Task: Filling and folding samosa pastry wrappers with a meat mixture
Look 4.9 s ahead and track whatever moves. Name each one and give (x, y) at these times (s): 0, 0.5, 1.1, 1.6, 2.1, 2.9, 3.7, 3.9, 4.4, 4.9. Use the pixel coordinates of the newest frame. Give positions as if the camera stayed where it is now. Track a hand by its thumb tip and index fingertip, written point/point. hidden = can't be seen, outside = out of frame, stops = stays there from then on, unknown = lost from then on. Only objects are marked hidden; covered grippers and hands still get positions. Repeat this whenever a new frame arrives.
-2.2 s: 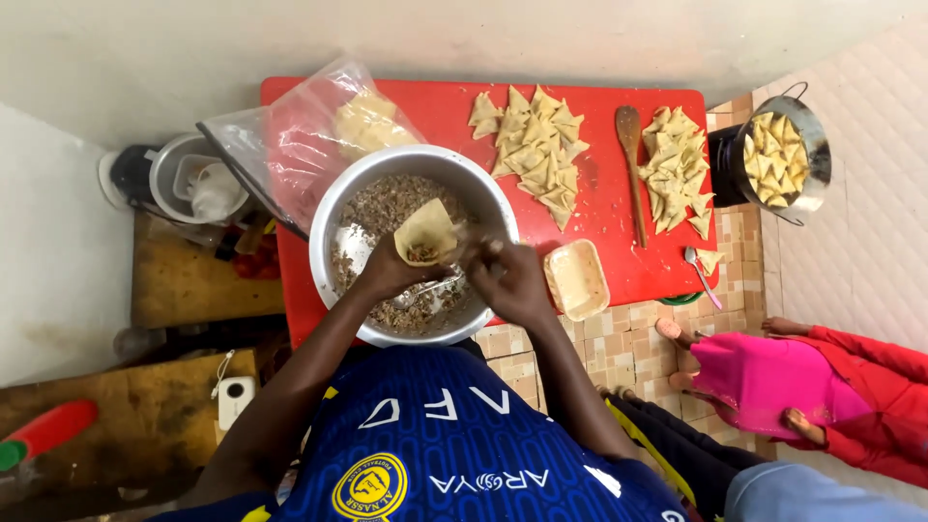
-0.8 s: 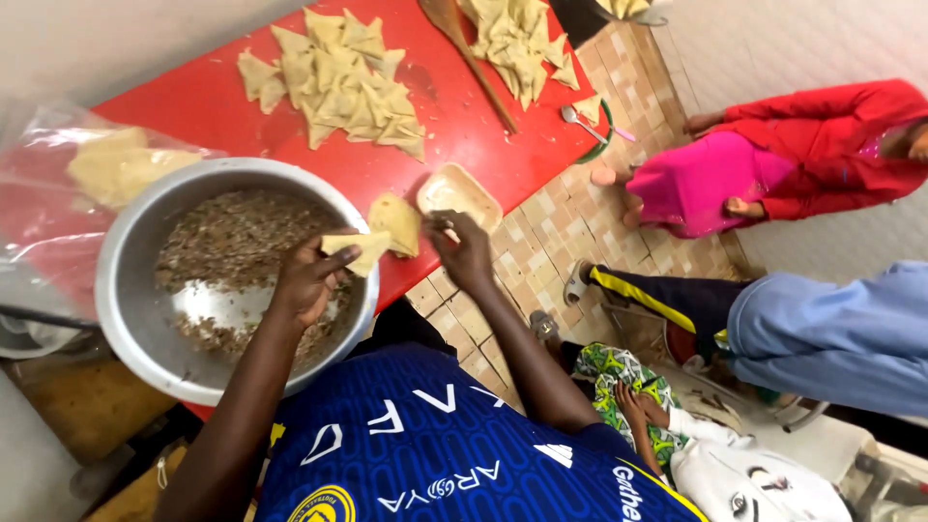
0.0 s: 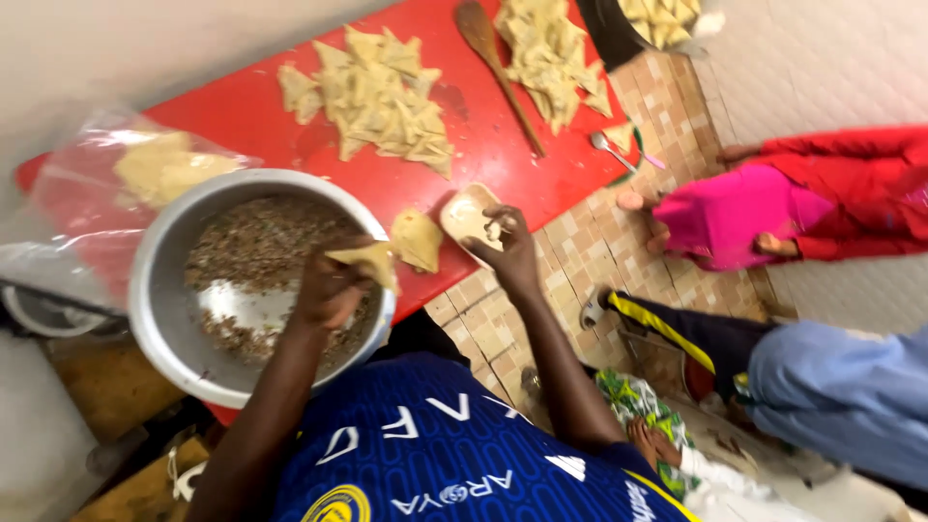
samosa pastry wrapper: (368, 261) (338, 227) (451, 149) (412, 129) hidden hidden hidden hidden hidden hidden
samosa pastry wrapper: (416, 239) (416, 239) (416, 239) (416, 239) (401, 241) (282, 285) (187, 326) (162, 328) (203, 309) (244, 321)
metal filling spoon: hidden hidden hidden hidden hidden (306, 323) (334, 313) (341, 279) (331, 279) (316, 257)
left hand: (370, 279)/(367, 251) (345, 221)/(343, 209) (455, 161)/(452, 148) (424, 142)/(417, 117) (357, 291)/(352, 253) (289, 295)/(261, 277) (218, 370)/(175, 310) (206, 368)/(145, 306) (236, 343)/(190, 289) (273, 351)/(238, 294)
right hand: (461, 243)/(488, 228) (343, 270)/(362, 264) (477, 241)/(491, 228) (424, 262)/(422, 240) (416, 217)/(412, 204) (282, 290)/(280, 280) (332, 302)/(338, 292) (343, 284)/(343, 280) (339, 287)/(338, 280) (312, 279)/(305, 270)

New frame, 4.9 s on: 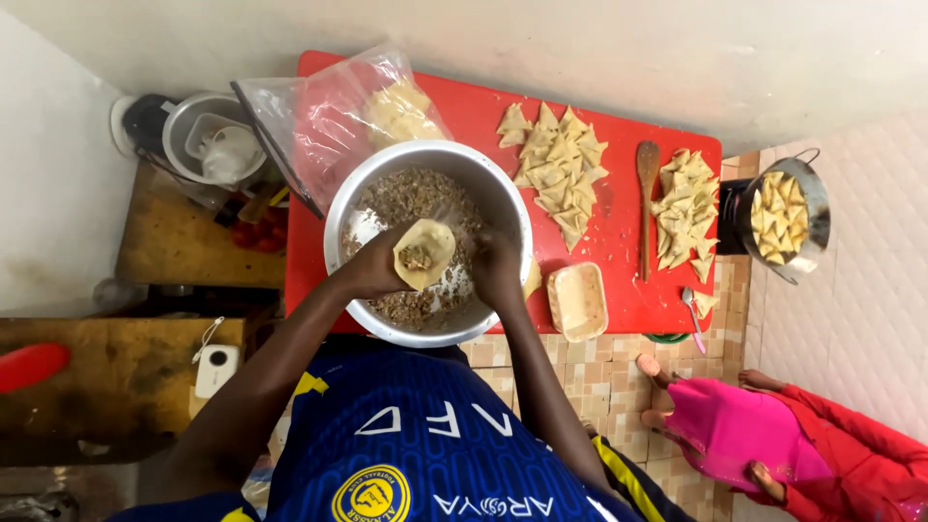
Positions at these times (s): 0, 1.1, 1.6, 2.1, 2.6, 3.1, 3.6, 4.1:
samosa pastry wrapper: (423, 254) (450, 267) (455, 270) (511, 276) (528, 264) (539, 288) (542, 262) (589, 243)
left hand: (433, 289)/(438, 232) (462, 303)/(460, 287) (458, 251)/(472, 281) (514, 278)/(517, 265) (539, 281)/(542, 258) (542, 297)/(551, 272) (532, 250)/(528, 238) (584, 256)/(579, 246)
right hand: (470, 256)/(469, 247) (474, 303)/(467, 254) (486, 298)/(498, 285) (541, 292)/(561, 278) (557, 324)/(565, 313) (598, 302)/(616, 308) (537, 285)/(582, 262) (580, 320)/(599, 304)

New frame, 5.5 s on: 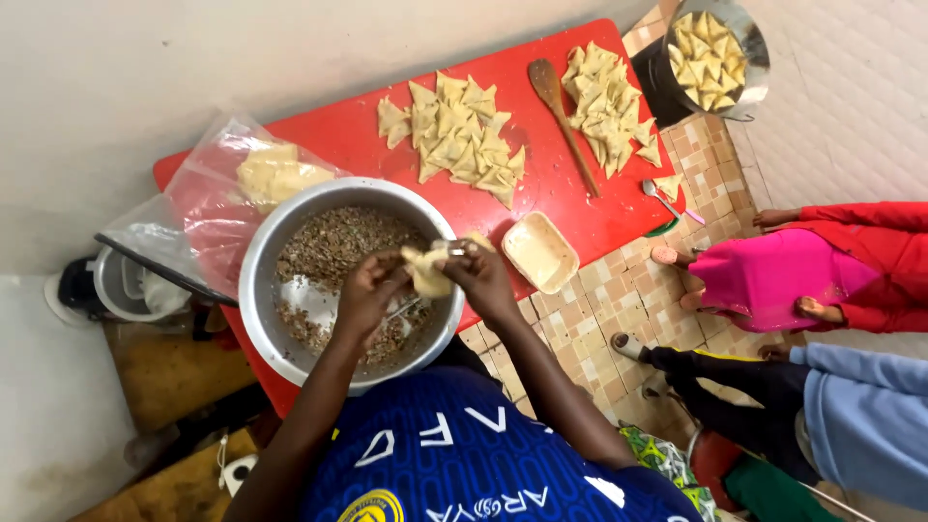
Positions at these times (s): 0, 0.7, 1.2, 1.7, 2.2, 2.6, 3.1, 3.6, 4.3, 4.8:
samosa pastry wrapper: (429, 268) (349, 307) (314, 303) (299, 298) (337, 282) (354, 289) (356, 298) (349, 265) (371, 309) (426, 264)
metal filling spoon: (402, 309) (388, 303) (381, 300) (378, 311) (384, 269) (404, 262) hidden hidden hidden hidden
left hand: (410, 269)/(404, 255) (365, 353)/(342, 284) (340, 353)/(332, 300) (314, 336)/(297, 272) (340, 326)/(323, 263) (360, 333)/(349, 265) (371, 335)/(363, 274) (385, 297)/(371, 277) (410, 324)/(404, 282) (430, 267)/(424, 250)
right hand: (433, 261)/(439, 244) (374, 292)/(377, 287) (396, 316)/(402, 311) (398, 325)/(391, 320) (405, 295)/(397, 278) (413, 275)/(411, 270) (345, 267)/(369, 246) (384, 315)/(350, 266) (381, 310)/(383, 308) (519, 259)/(522, 245)

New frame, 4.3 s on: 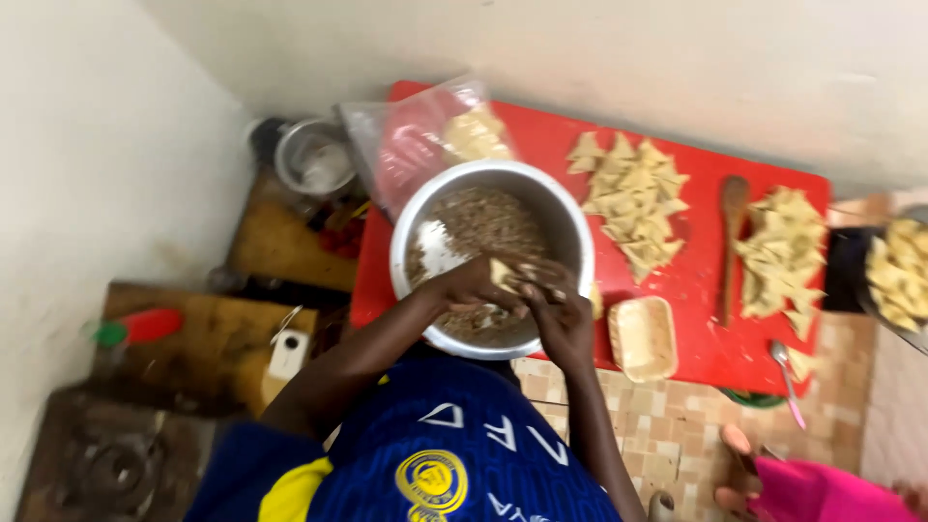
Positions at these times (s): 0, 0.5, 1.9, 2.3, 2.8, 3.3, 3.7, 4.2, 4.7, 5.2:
samosa pastry wrapper: (503, 276) (550, 275) (600, 278) (617, 305) (658, 239) hidden hidden hidden hidden hidden
samosa pastry wrapper: (596, 300) (596, 300) (596, 300) (596, 300) (596, 300) (589, 295) (580, 307) (577, 308) (559, 258) (551, 260)
left hand: (534, 307)/(549, 271) (552, 279)/(554, 263) (581, 259)/(582, 249) (625, 321)/(614, 308) (647, 259)/(659, 242) (549, 349)/(554, 340) (538, 344)/(549, 337) (567, 344)/(581, 337) (565, 264)/(577, 235) (533, 269)/(536, 192)
right hand: (521, 279)/(521, 279) (634, 322)/(646, 312) (588, 289)/(610, 304) (615, 324)/(649, 314) (558, 321)/(573, 304) (576, 319)/(580, 308) (575, 323)/(588, 308) (586, 315)/(604, 312) (623, 266)/(628, 256) (545, 255)/(557, 234)

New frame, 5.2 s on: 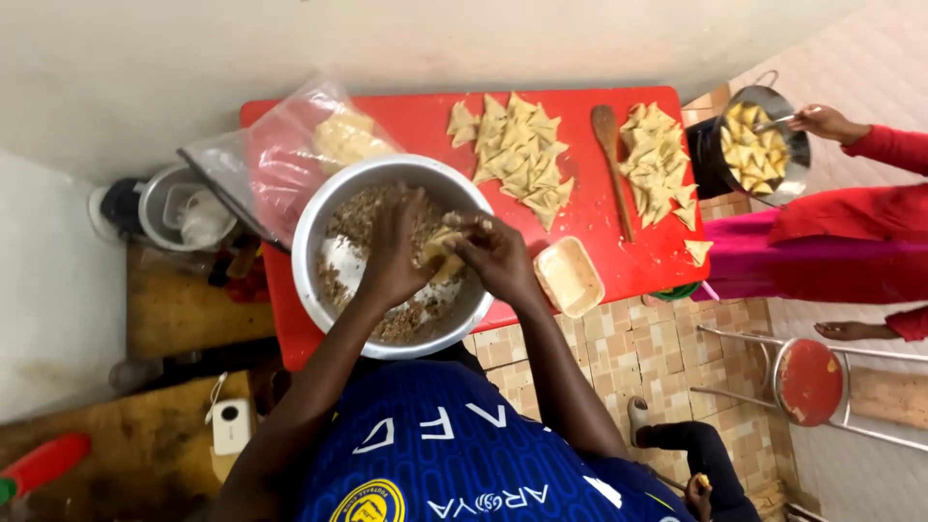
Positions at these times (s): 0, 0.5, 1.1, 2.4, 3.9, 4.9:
samosa pastry wrapper: (442, 254) (338, 256) (306, 248) (382, 256) (477, 241) (489, 261)
metal filling spoon: (405, 282) (401, 280) (389, 272) hidden hidden hidden
left hand: (447, 258)/(421, 186) (368, 309)/(341, 244) (339, 280)/(309, 225) (403, 295)/(386, 241) (481, 256)/(487, 245) (476, 287)/(479, 252)
right hand: (451, 243)/(455, 220) (425, 290)/(421, 282) (411, 278)/(405, 271) (404, 246)/(417, 211) (472, 268)/(480, 249) (558, 284)/(587, 271)

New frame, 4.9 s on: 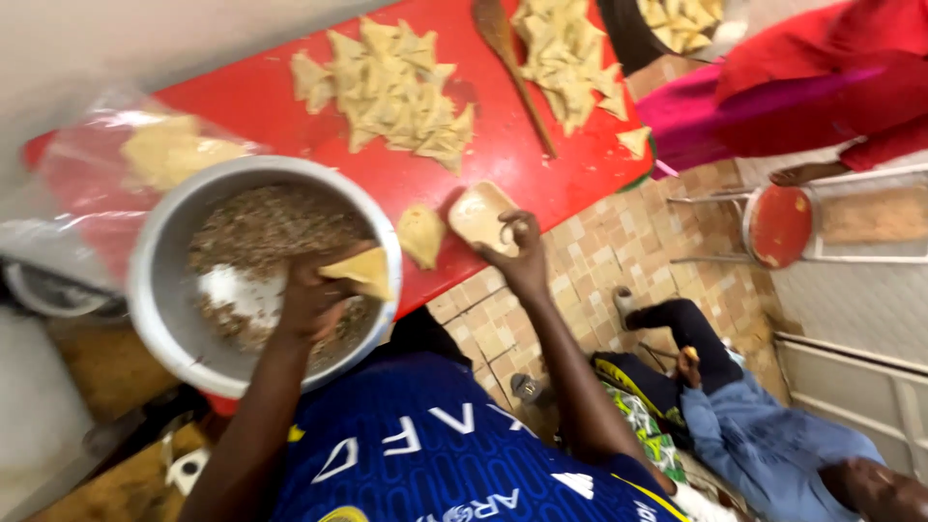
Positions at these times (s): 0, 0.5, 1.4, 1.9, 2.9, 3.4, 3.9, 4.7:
samosa pastry wrapper: (362, 271) (344, 252) (438, 108) hidden hidden hidden hidden hidden
samosa pastry wrapper: (420, 235) (420, 235) (420, 235) (420, 235) (414, 238) (331, 250) (298, 255) (190, 319)
left hand: (371, 292)/(365, 249) (348, 239)/(348, 232) (440, 142)/(438, 144) (430, 318)/(457, 261) (304, 359)/(308, 335) (341, 277)/(333, 222) (294, 268)/(269, 241) (260, 332)/(193, 258)
right hand: (474, 247)/(503, 223) (352, 293)/(367, 290) (490, 257)/(498, 225) (425, 253)/(430, 222) (436, 226)/(435, 218) (373, 223)/(372, 203) (322, 236)/(328, 213) (179, 289)/(172, 268)

